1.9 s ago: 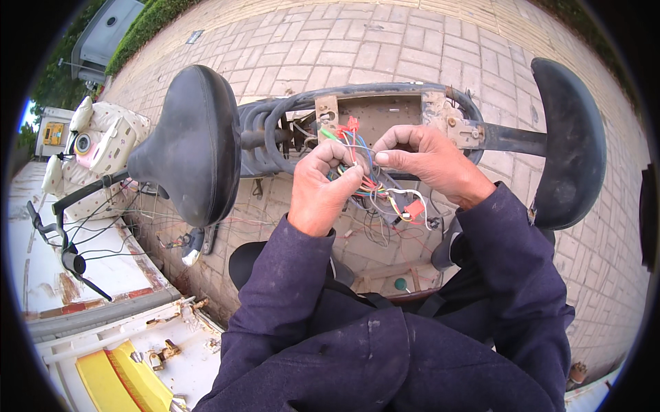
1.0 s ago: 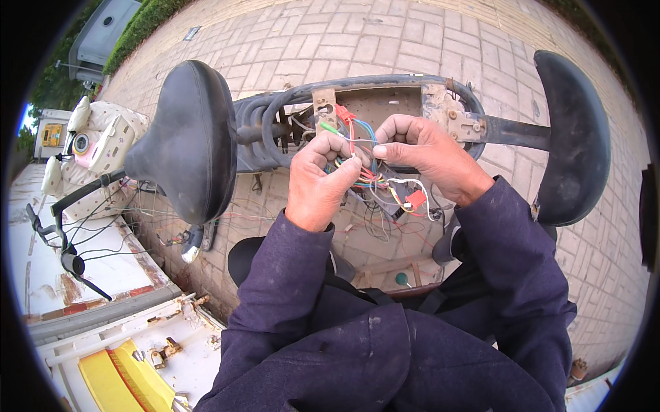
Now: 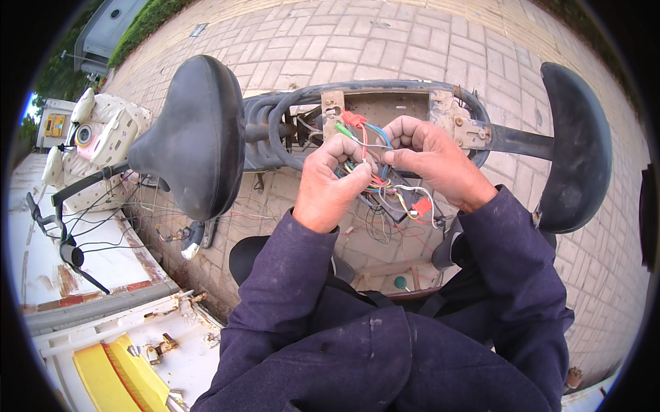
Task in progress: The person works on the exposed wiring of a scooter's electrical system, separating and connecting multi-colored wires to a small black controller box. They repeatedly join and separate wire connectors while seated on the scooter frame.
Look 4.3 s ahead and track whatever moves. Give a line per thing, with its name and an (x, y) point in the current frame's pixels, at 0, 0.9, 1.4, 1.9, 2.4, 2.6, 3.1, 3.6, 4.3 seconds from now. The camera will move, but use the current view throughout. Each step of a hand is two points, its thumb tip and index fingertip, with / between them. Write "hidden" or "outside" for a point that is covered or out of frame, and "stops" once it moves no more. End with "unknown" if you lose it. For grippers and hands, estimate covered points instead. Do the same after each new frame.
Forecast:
multi-colored wire bundle with connectors: (375, 173) (380, 174) (375, 171) (373, 176) (384, 180) (399, 185) (393, 198) (400, 191) (418, 175)
black ribbed controller box: (390, 205) (390, 205) (390, 205) (390, 205) (390, 205) (402, 210) (394, 243) (399, 237) hidden
left hand: (368, 168)/(365, 163) (374, 166)/(371, 165) (369, 160)/(366, 161) (367, 165)/(363, 165) (377, 169)/(372, 169) (387, 177)/(383, 173) (381, 195)/(379, 188) (390, 183)/(385, 179) (409, 177)/(403, 171)
right hand: (386, 153)/(379, 148) (388, 144)/(384, 146) (400, 150)/(408, 151) (423, 185)/(427, 189) (433, 189)/(434, 196) (424, 199)/(429, 206) (409, 231)/(415, 233) (427, 229)/(435, 226) (432, 193)/(436, 187)

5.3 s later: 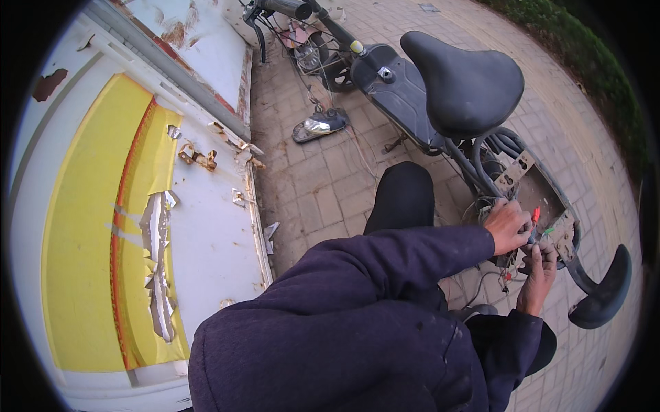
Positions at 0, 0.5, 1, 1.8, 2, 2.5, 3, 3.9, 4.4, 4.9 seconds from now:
multi-colored wire bundle with connectors: (527, 247) (520, 242) (516, 237) (518, 243) (519, 243) (526, 243) (526, 241) (515, 240) (509, 236) (506, 234)
left hand: (524, 238)/(524, 231) (520, 233)/(518, 226) (515, 228)/(514, 224) (458, 197)/(458, 188) (463, 206)/(465, 194) (471, 225)/(473, 226) (466, 210)/(472, 226) (514, 258)/(510, 233) (508, 247)/(506, 235) (509, 247)/(510, 239)
right hand: (536, 248)/(535, 246) (538, 249)/(539, 246) (520, 240)/(517, 234) (538, 249)/(526, 248) (542, 251)/(531, 250) (550, 252)/(539, 251) (549, 252)/(536, 251) (537, 249)/(525, 246) stops

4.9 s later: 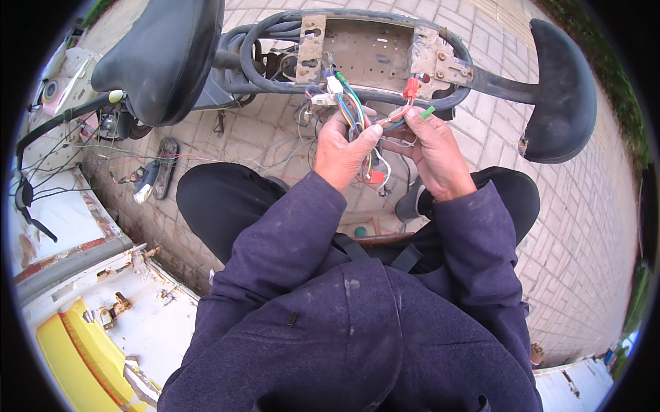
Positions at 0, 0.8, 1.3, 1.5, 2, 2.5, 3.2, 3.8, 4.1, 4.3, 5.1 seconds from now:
right hand: (410, 109)/(393, 116) (398, 116)/(388, 116) (385, 125)/(384, 121) (395, 112)/(394, 110) (405, 98)/(397, 97) (391, 119)/(389, 115) (397, 108)/(390, 105) (406, 102)/(397, 105) (397, 108)/(392, 107) (398, 108)/(393, 108) (425, 92)/(418, 89)

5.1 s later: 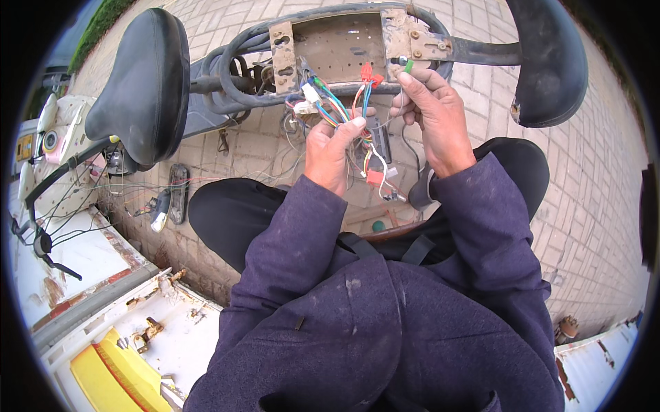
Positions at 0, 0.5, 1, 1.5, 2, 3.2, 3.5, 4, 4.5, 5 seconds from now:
multi-colored wire bundle with connectors: (349, 115) (354, 115) (356, 110) (355, 111) (354, 112) (354, 113) (354, 113) (368, 108) (376, 106) (379, 105)
black ribbed controller box: (377, 142) (374, 147) (365, 153) (365, 153) (365, 153) (364, 154) (365, 156) (376, 148) (378, 169) (378, 169)
left hand: (359, 121)/(362, 108) (365, 119)/(361, 107) (369, 115)/(365, 110) (370, 114)/(365, 111) (369, 115)/(364, 111) (367, 114)/(361, 112) (368, 113)/(363, 112) (391, 170)/(370, 114) (397, 157)/(380, 116) (396, 157)/(381, 118)
right hand: (403, 76)/(397, 74) (397, 87)/(392, 88) (381, 163)/(387, 144) (393, 139)/(401, 131) (391, 145)/(389, 135) (389, 146)/(393, 145) (382, 155)/(389, 147) (397, 134)/(396, 127) (411, 112)/(406, 91) (408, 104)/(404, 95)

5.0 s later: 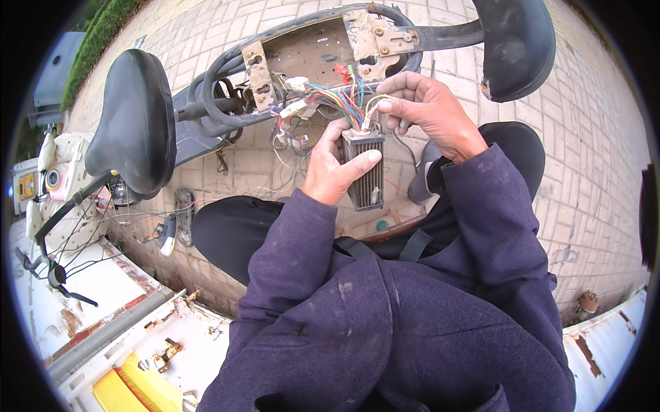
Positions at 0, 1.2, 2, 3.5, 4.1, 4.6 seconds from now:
black ribbed controller box: (364, 170) (366, 170) (365, 170) (378, 158) (379, 154) (366, 164)
left hand: (378, 156)/(361, 119) (379, 155)/(359, 121) (378, 155)/(361, 120) (394, 149)/(377, 118) (394, 145)/(372, 112) (382, 154)/(361, 120)
right hand: (382, 102)/(378, 93) (379, 101)/(376, 96) (378, 101)/(376, 97) (390, 100)/(392, 95) (393, 99)/(394, 97) (392, 103)/(391, 101)

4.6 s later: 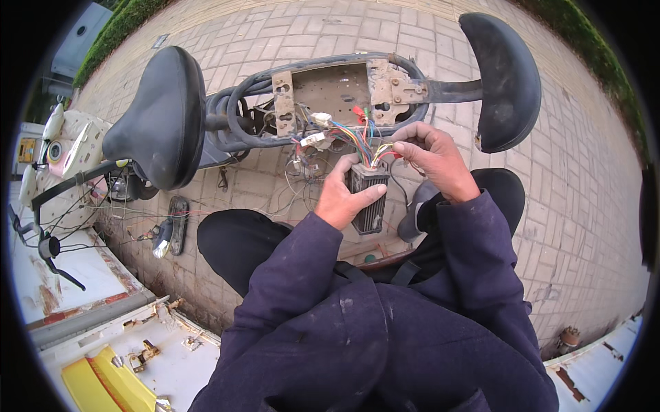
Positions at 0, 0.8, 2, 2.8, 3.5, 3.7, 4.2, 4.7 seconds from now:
black ribbed controller box: (368, 198) (367, 196) (359, 191) (358, 193) (360, 191) (360, 191) (363, 191) (362, 185)
left hand: (383, 190)/(368, 158) (384, 190)/(360, 157) (374, 188)/(348, 153) stops
right hand: (398, 146)/(397, 144) (389, 157)/(387, 145) (397, 154)/(401, 150) (420, 151)/(420, 150) (393, 174)/(398, 167) (388, 160)/(393, 150) (384, 164)/(389, 157) (379, 165)/(382, 158)

